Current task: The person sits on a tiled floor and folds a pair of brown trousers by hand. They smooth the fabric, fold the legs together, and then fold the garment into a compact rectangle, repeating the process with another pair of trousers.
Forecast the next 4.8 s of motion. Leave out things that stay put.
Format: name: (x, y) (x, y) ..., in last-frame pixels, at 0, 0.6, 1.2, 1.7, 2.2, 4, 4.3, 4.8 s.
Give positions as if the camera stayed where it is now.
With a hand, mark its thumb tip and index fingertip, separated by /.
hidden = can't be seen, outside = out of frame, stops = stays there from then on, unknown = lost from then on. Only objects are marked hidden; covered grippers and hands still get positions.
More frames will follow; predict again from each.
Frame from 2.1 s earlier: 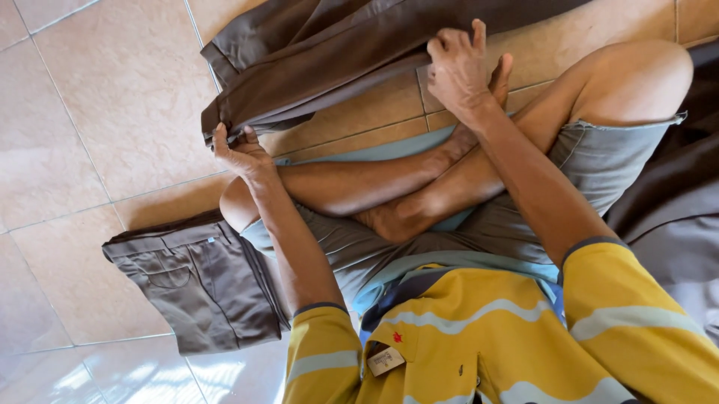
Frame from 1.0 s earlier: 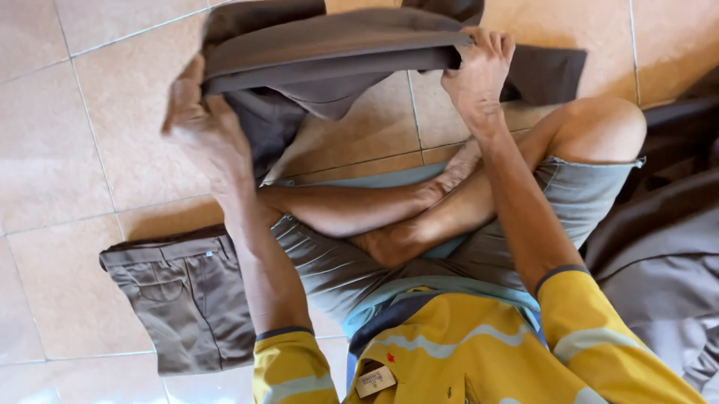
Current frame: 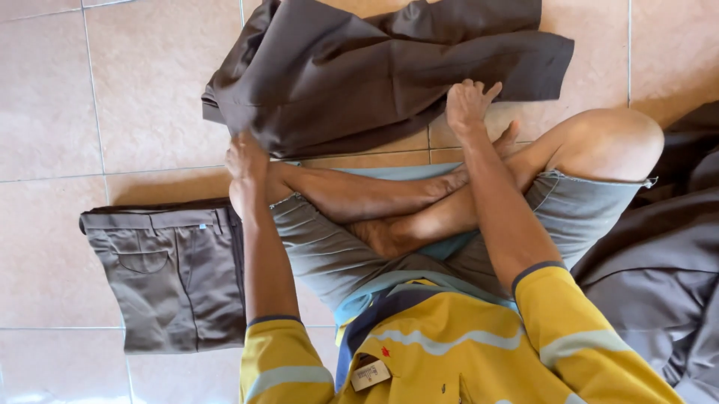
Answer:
brown trousers: (365, 81) (350, 90) (325, 83) (325, 92) (313, 98) (324, 82) (328, 84) (329, 84)
left hand: (260, 149)/(255, 141) (298, 157)/(274, 115) (362, 129)/(326, 106) (334, 124)/(309, 139) (307, 111)/(293, 131) (244, 73)/(245, 70) (319, 145)/(323, 140) (339, 154)/(330, 146)
right hand: (463, 101)/(459, 95) (501, 71)/(522, 66) (376, 37)/(375, 34) (479, 80)/(508, 75) (476, 94)/(499, 60) unknown

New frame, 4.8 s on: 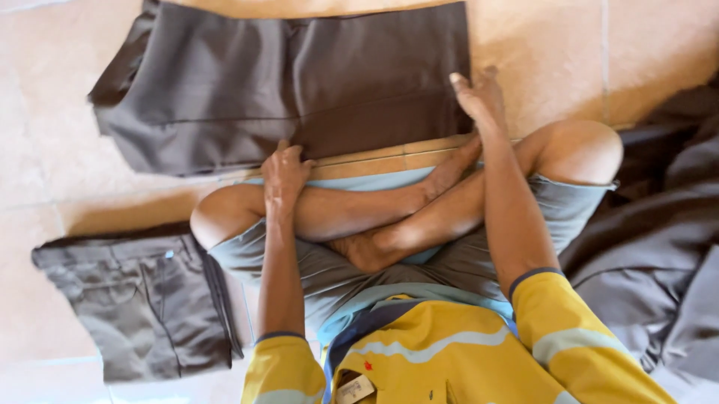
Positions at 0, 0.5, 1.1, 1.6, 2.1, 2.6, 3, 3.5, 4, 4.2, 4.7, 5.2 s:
brown trousers: (292, 88) (305, 91) (290, 89) (301, 85) (260, 98) (320, 71) (314, 77) (318, 75) (291, 83) (286, 88) (311, 82) (339, 81)
left hand: (310, 163)/(300, 155) (305, 115)/(277, 90) (305, 110)/(259, 87) (327, 118)/(295, 89) (333, 114)/(324, 102) (329, 124)/(307, 103) (294, 117)/(289, 114) (309, 121)/(306, 123) (289, 105)/(303, 110) (306, 119)/(294, 119) (341, 125)/(322, 119) (380, 101)/(368, 76)
right hand: (454, 77)/(483, 73) (479, 73)/(489, 73) (475, 68)/(486, 74) (479, 57)/(500, 48) (394, 74)/(414, 58) (512, 56)/(538, 46) (424, 91)/(453, 69) (436, 97)/(451, 66) (349, 99)/(337, 84) (374, 88)/(366, 75) (469, 63)/(475, 63) (510, 73)/(525, 67)

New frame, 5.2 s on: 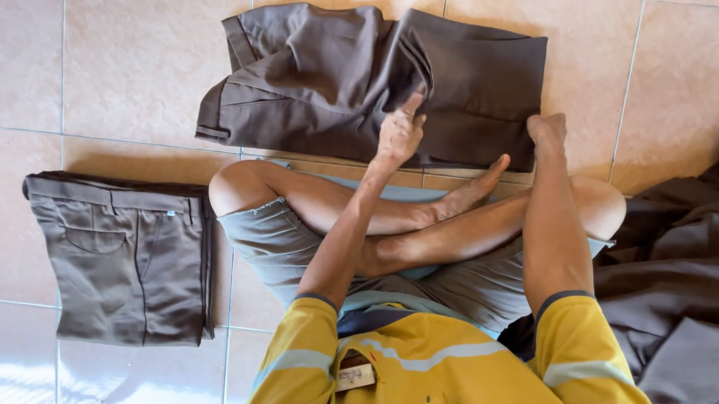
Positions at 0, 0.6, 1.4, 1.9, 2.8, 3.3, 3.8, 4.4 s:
brown trousers: (382, 90) (382, 95) (385, 90) (386, 90) (388, 92) (396, 98) (400, 95) (397, 87)
left hand: (419, 117)/(413, 91) (320, 128)/(306, 108) (267, 103)/(248, 87) (318, 133)/(297, 97) (285, 107)/(239, 125) (223, 88)/(224, 95) (245, 130)/(236, 134) (308, 102)/(270, 83)
right hand: (537, 124)/(550, 122) (452, 114)/(471, 85) (418, 135)/(446, 97) (419, 138)/(446, 100) (410, 127)/(448, 97) stops

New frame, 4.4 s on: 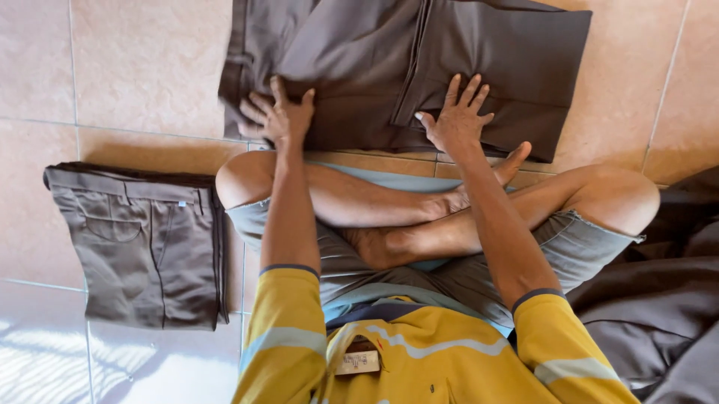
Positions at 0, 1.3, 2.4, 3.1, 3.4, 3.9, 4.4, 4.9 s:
brown trousers: (404, 70) (443, 83) (357, 92) (365, 81) (368, 79) stops
left hand: (312, 89)/(272, 69) (452, 132)/(453, 119) (431, 186)/(421, 192) (433, 165)/(402, 125) (433, 165)/(404, 125) (436, 170)/(405, 129) stops
right hand: (420, 114)/(460, 78) (663, 1)/(685, 2) (426, 121)/(445, 126) (470, 35)/(475, 35) (482, 32)/(485, 35) (471, 32)/(476, 34) (479, 16)/(473, 12) (466, 39)/(474, 51)

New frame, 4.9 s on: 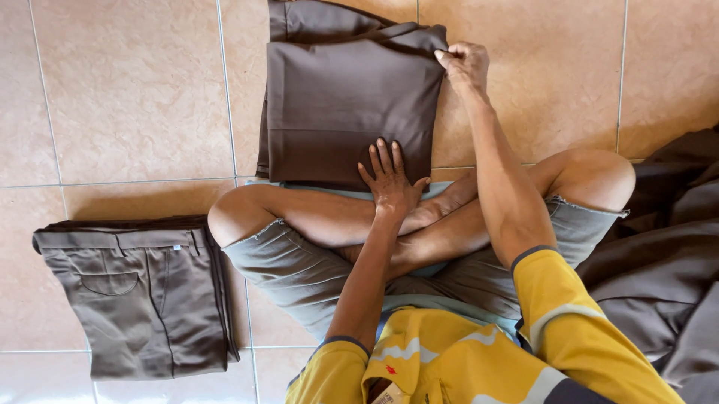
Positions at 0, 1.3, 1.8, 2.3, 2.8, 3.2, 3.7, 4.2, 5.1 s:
brown trousers: (351, 99) (350, 94) (345, 96) (351, 90) (344, 80) (337, 72) (361, 58) (355, 64) (425, 56)
left hand: (429, 179)/(393, 142) (429, 175)/(393, 140) (362, 138)/(344, 141) (298, 121)/(270, 110) unknown
right hand: (437, 50)/(446, 61) (437, 27)/(447, 26) (402, 127)/(433, 118) (405, 140)/(436, 105) outside (405, 133)/(392, 145) (431, 83)/(443, 83) (414, 111)/(426, 111) (489, 71)/(525, 56)

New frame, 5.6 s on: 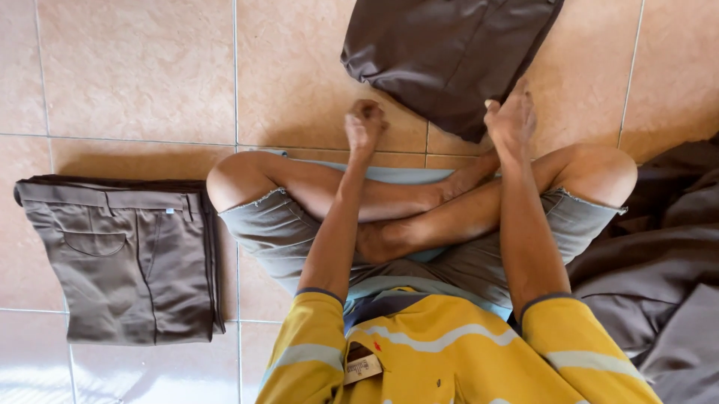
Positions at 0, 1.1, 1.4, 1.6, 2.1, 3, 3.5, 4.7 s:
brown trousers: (449, 50) (448, 57) (445, 59) (442, 57) (440, 52) (378, 65) (373, 60) (382, 68)
left hand: (372, 114)/(379, 107) (344, 54)/(337, 60) (345, 60)/(340, 58) (345, 50)/(340, 62) (333, 57)/(322, 60) (291, 93)/(275, 86) (351, 115)/(313, 86) (335, 57)/(300, 31)
right hand: (492, 103)/(526, 81) (484, 141)/(489, 136) (489, 133)/(492, 138) (477, 138)/(484, 140) (481, 153)/(482, 149) (480, 125)/(482, 119) (461, 99)/(478, 92) (421, 100)/(440, 66)

